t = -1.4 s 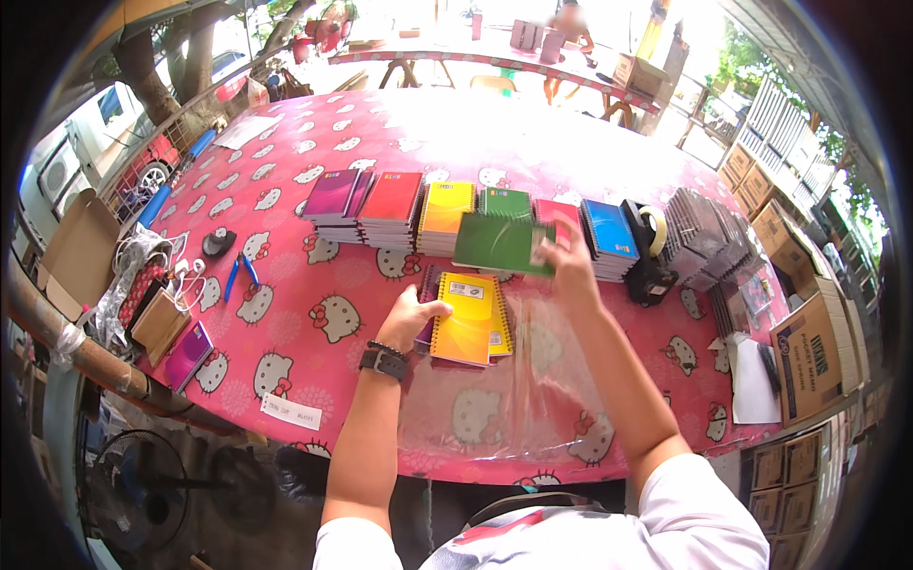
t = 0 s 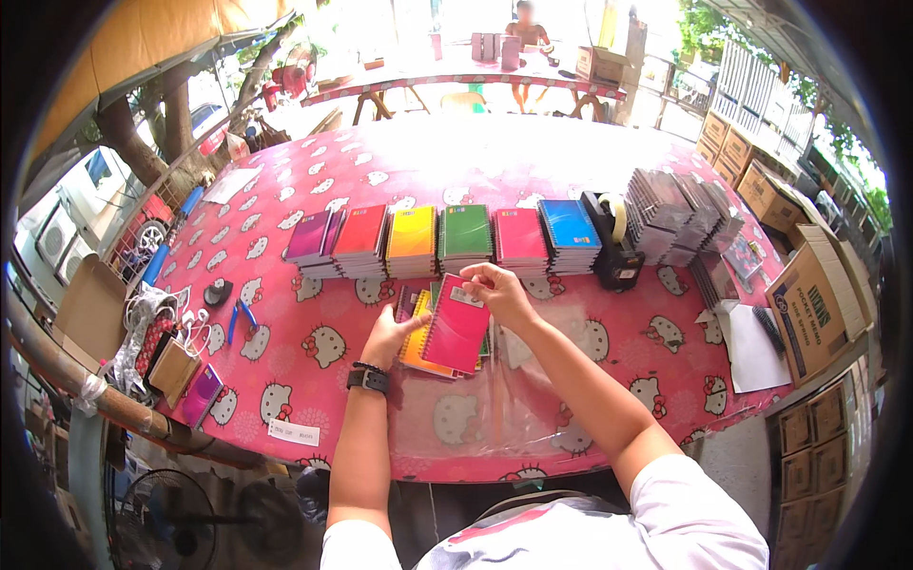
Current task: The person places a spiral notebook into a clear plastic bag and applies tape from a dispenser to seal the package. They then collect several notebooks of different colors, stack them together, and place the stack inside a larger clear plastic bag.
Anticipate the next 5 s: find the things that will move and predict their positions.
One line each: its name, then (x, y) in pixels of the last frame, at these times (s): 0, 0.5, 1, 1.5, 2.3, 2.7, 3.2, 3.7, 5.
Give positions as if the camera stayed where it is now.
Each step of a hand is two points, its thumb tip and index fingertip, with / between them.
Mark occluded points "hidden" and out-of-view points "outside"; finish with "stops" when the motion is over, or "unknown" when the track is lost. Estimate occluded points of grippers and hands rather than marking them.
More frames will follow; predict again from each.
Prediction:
stack of spiral notebooks: (439, 339) (448, 342) (487, 339) (468, 342) (479, 332) (475, 337) (485, 348) (494, 363) (428, 382)
green spiral notebook: (484, 339) (487, 359) hidden hidden hidden hidden hidden hidden hidden
pink spiral notebook: (456, 323) (449, 339) (490, 351) (467, 340) hidden hidden hidden hidden hidden
blue spiral notebook: (569, 224) (569, 224) (569, 224) (569, 224) (569, 224) (569, 224) (557, 219) (504, 361) (424, 397)
left hand: (426, 312)/(408, 302) (458, 333)/(420, 303) (491, 360)/(467, 330) (465, 330)/(448, 329) (488, 360)/(451, 326) (480, 337)/(470, 327) (487, 334)/(475, 336) (461, 329)/(479, 346) (445, 401)/(417, 366)
right hand: (457, 289)/(456, 279) (449, 293)/(470, 261) (489, 361)/(492, 314) (513, 259)/(511, 243) (493, 347)/(492, 291) (568, 232)/(572, 216) (570, 229)/(588, 213) (528, 347)/(503, 332) (561, 414)/(542, 368)

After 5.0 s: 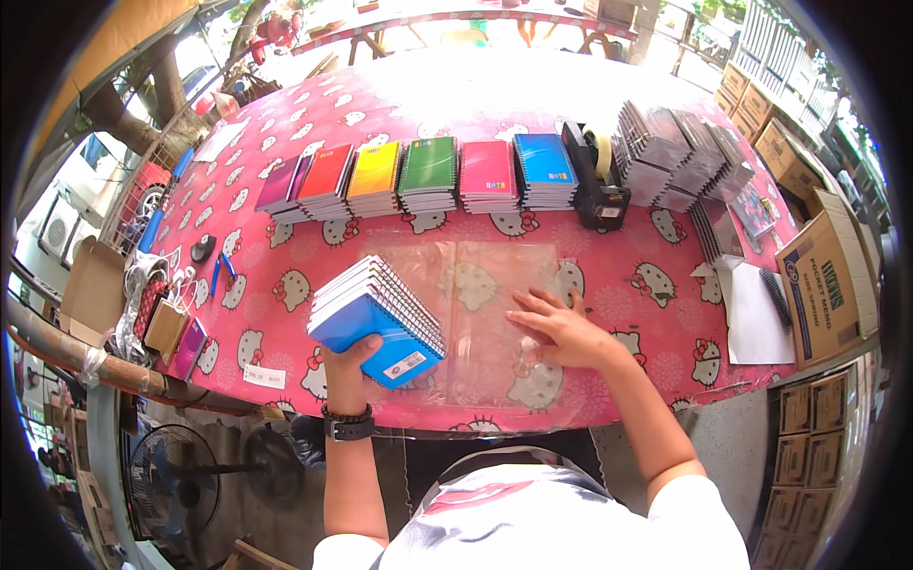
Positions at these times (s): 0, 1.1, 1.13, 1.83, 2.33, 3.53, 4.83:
stack of spiral notebooks: (377, 323) (443, 350) (442, 352) (476, 331) (481, 338) (480, 345) (477, 345)
blue spiral notebook: (374, 339) (446, 349) (445, 351) (479, 331) (482, 338) (479, 346) (479, 347)
clear plastic bag: (478, 321) (495, 317) (495, 318) (459, 321) (459, 321) (459, 321) (448, 306)
left hand: (390, 345)/(370, 307) (447, 341)/(442, 339) (444, 344)/(438, 341) (474, 317)/(469, 321) (476, 340)/(423, 317) (443, 347)/(432, 321) (393, 348)/(372, 332)
right hand: (532, 363)/(512, 312) (552, 294)/(553, 288) (552, 294)/(553, 287) (573, 318)/(581, 296) (508, 390)/(487, 364) (502, 345)/(512, 306) (478, 341)/(479, 297)

